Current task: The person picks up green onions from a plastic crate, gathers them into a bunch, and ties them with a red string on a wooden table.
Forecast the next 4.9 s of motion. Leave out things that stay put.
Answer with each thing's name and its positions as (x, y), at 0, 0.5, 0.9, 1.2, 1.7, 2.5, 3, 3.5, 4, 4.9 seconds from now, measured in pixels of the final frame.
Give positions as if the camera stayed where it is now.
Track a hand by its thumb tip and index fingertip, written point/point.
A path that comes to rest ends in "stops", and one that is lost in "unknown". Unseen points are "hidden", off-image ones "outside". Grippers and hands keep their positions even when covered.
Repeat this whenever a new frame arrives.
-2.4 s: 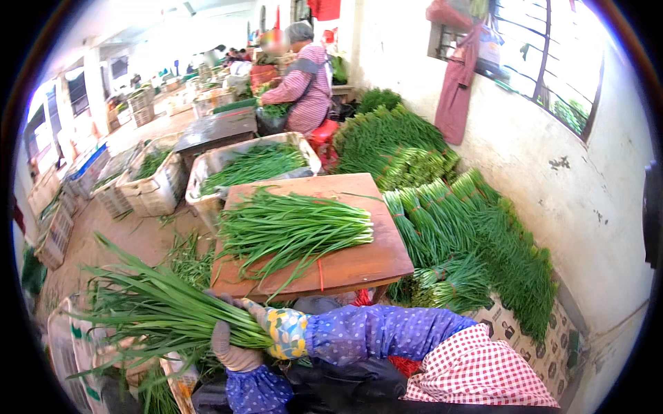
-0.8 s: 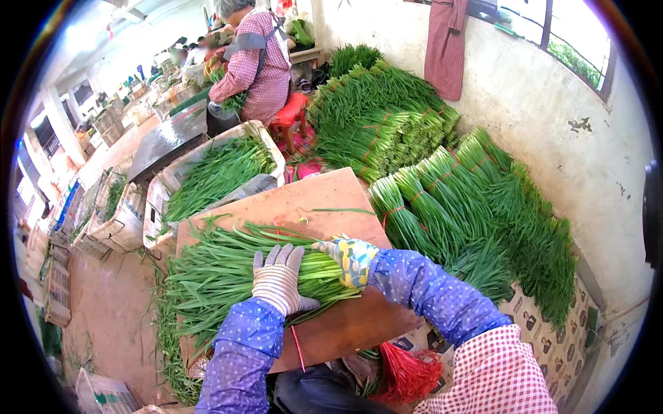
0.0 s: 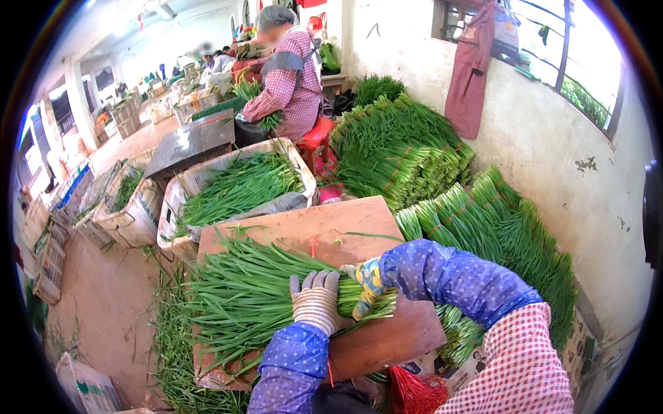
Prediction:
bunch of green onions: (282, 295) (287, 288) (274, 296) (290, 300) (286, 300) (294, 301) (300, 299) (300, 301) (301, 311) (307, 314)
red string: (329, 367) (329, 367) (329, 367) (329, 367) (332, 256) (345, 293) (343, 290) (344, 290) (348, 303) (350, 304)
left hand: (352, 322)/(334, 273) (339, 316)/(341, 261) (344, 323)/(334, 273) (348, 323)/(334, 277) (349, 325)/(334, 277) (346, 319)/(335, 272) (342, 320)/(336, 274) (341, 319)/(335, 272) (347, 332)/(338, 285) (351, 334)/(343, 284)
right hand: (362, 308)/(346, 271) (366, 311)/(349, 278) (364, 314)/(345, 274) (357, 289)/(343, 271) (345, 237)/(343, 231) (372, 351)/(367, 344) (323, 352)/(317, 349) (321, 353)/(317, 349) (342, 378)/(313, 360) (346, 374)/(347, 369)

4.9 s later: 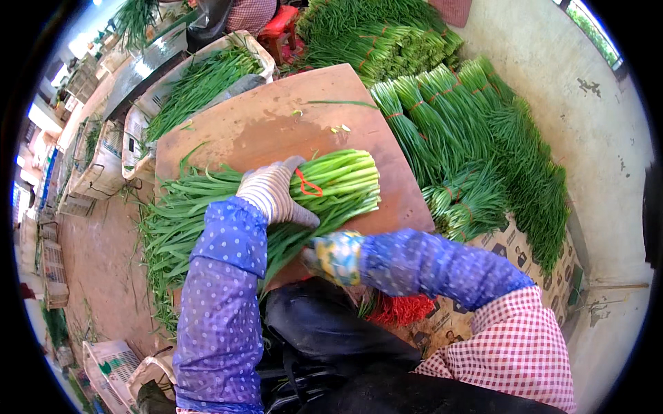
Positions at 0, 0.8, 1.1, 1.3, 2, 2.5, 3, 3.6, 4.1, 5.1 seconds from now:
bunch of green onions: (259, 205) (239, 210) (238, 211) (236, 208) (240, 214) (239, 212) (242, 209) (235, 213) (255, 212) (262, 222)
red string: (308, 185) (315, 200) (324, 199) (323, 197) (325, 185) (324, 184) (302, 189) (309, 217) (310, 224) (312, 229)
left hand: (313, 222)/(299, 164) (316, 223)/(293, 176) (318, 223)/(295, 176) (321, 224)/(298, 171) (328, 215)/(295, 170) (331, 215)/(300, 165) (330, 213)/(300, 165) (323, 233)/(300, 163) (317, 224)/(292, 163) (272, 244)/(268, 184)
right hand: (316, 273)/(317, 266) (309, 175)/(305, 166) (319, 171)/(314, 161) (318, 166)/(315, 161) (319, 172)/(316, 149) (311, 162)/(316, 151) (291, 175)/(297, 171) (299, 157)/(298, 164) (335, 266)/(331, 267) (306, 240)/(302, 186)

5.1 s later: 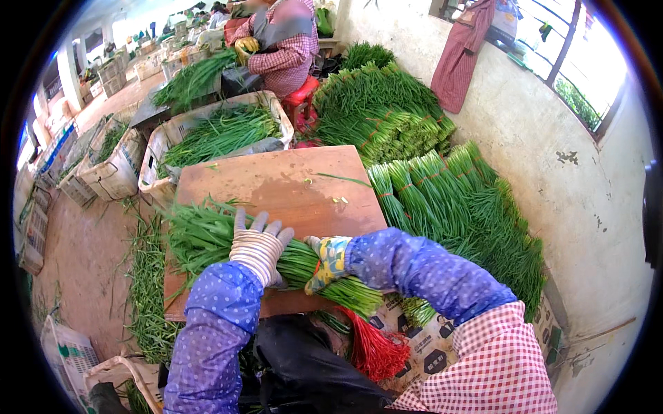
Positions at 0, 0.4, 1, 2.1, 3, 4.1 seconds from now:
bunch of green onions: (275, 259) (288, 249) (292, 111) (242, 254) (251, 260) (254, 260)
red string: (315, 271) (304, 284) hidden (306, 253) (305, 254) (292, 255)
left hand: (279, 278)/(286, 229) (332, 309)/(315, 298) (279, 235)/(300, 215) (264, 290)/(242, 268) (157, 262)/(153, 252) (263, 290)/(273, 252)
right hand: (308, 280)/(310, 238) (320, 278)/(306, 271) (291, 263)/(283, 210) (291, 262)/(291, 224) (294, 268)/(292, 223) (312, 253)/(309, 243)

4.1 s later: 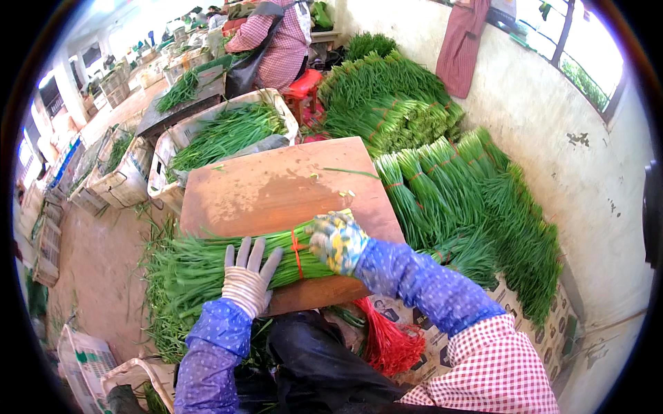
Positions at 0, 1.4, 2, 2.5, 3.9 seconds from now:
bunch of green onions: (259, 261) (258, 266) (259, 262) (259, 256) (173, 361)
red string: (296, 254) (284, 269) (285, 280) (278, 269) (150, 328)
left hand: (269, 290)/(277, 251) (308, 274)/(296, 222) (311, 281)/(299, 228) (305, 276)/(296, 225) (145, 364)/(137, 335)
right hand: (316, 250)/(312, 241) (293, 289)/(293, 294) (398, 253)/(388, 248) (383, 213)/(384, 212) (186, 364)/(182, 345)

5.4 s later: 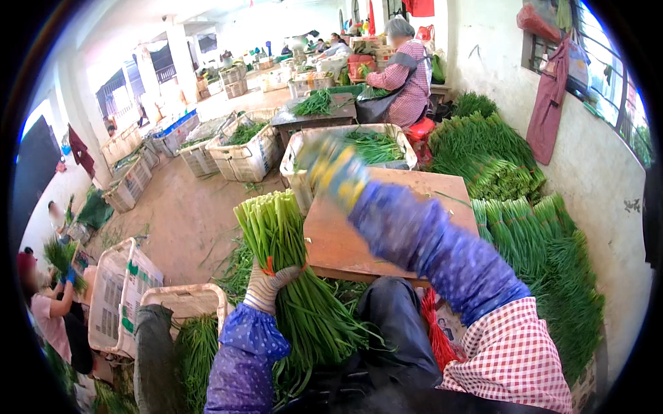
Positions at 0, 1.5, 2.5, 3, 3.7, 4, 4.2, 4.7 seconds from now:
bunch of green onions: (290, 285) (504, 240) (513, 321) (513, 321) (513, 321) (513, 321) (513, 321) hidden
red string: (269, 265) hidden (501, 346) (501, 346) (501, 346) (501, 346) hidden hidden
red string: hidden hidden hidden (445, 388) (449, 394) outside (463, 333) (383, 254)
left hand: (296, 269)/(287, 243) (526, 263)/(545, 265) (449, 286)/(471, 269) (448, 281)/(469, 266) (443, 288)/(472, 265) (460, 294)/(474, 268) (458, 269)/(458, 252) (200, 334)/(195, 324)
right hand: (311, 160)/(305, 152) (541, 292)/(522, 270) (478, 367)/(486, 367) (449, 384)/(453, 384) (456, 391)/(455, 394) (480, 411)/(485, 411) (473, 342)/(474, 337) (397, 204)/(398, 202)

